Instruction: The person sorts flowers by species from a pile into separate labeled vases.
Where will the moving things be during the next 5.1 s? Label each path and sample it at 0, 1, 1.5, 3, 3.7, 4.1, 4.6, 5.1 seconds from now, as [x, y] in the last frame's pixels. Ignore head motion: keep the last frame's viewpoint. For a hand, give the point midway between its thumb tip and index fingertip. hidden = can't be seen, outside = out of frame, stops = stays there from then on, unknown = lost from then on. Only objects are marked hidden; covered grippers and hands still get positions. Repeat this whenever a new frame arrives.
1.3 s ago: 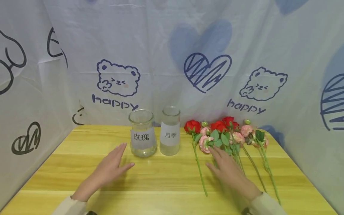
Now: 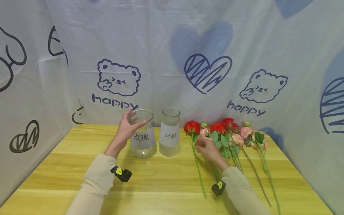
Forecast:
red rose with leaves: [195, 155] [194, 156] [194, 150] [220, 122] [222, 106] [214, 102] [205, 96] [195, 90]
right hand: [194, 142] [190, 149] [192, 145] [214, 121] [211, 106] [207, 101] [197, 97] [187, 92]

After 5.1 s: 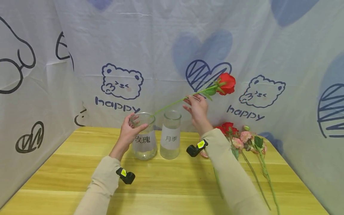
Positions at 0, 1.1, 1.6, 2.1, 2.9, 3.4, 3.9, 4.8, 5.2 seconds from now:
red rose with leaves: [196, 94] [159, 83] [151, 90] [147, 99] [152, 109] stops
right hand: [188, 95] [157, 92] [151, 98] [149, 101] [152, 100] [162, 103] [178, 112] [206, 132] [218, 138]

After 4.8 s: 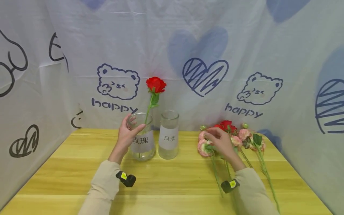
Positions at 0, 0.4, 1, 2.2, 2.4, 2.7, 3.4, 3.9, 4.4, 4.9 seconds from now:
red rose with leaves: [225, 160] [225, 160] [225, 160] [225, 156] [225, 154] [227, 145] [227, 132] [228, 131] [225, 130] [220, 120]
right hand: [204, 131] [216, 137] [222, 147] [221, 154] [221, 151] [223, 145] [221, 136] [217, 136] [215, 133] [209, 124]

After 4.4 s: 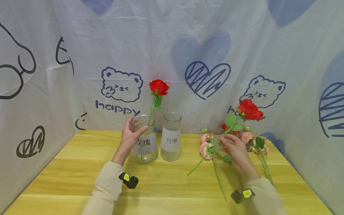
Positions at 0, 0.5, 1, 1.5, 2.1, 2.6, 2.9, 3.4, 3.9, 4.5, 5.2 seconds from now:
red rose with leaves: [227, 133] [222, 123] [220, 108] [210, 96] [198, 96] [187, 91] [173, 86] [150, 91] [147, 97] [142, 108] [142, 109]
right hand: [217, 136] [211, 126] [207, 112] [199, 101] [189, 98] [178, 95] [166, 92] [149, 96] [146, 100] [151, 100] [181, 109]

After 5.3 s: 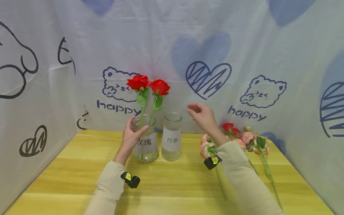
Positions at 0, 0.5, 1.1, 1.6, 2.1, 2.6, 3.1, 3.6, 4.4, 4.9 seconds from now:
small red rose with thin stem: [231, 138] [231, 138] [231, 138] [231, 138] [231, 138] [236, 155] [237, 152] [242, 145] [248, 135] [246, 134]
right hand: [186, 108] [215, 116] [232, 138] [233, 148] [232, 150] [232, 153] [234, 152] [238, 145] [238, 135] [235, 135]

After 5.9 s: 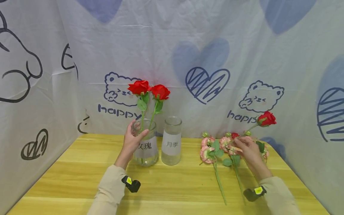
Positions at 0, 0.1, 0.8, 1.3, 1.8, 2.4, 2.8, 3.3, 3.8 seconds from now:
small red rose with thin stem: [241, 135] [242, 135] [237, 128] [232, 120] [228, 115] [214, 106] [204, 102] [196, 101] [185, 98]
right hand: [229, 137] [229, 136] [227, 129] [224, 121] [219, 115] [206, 108] [197, 104] [189, 102] [178, 100]

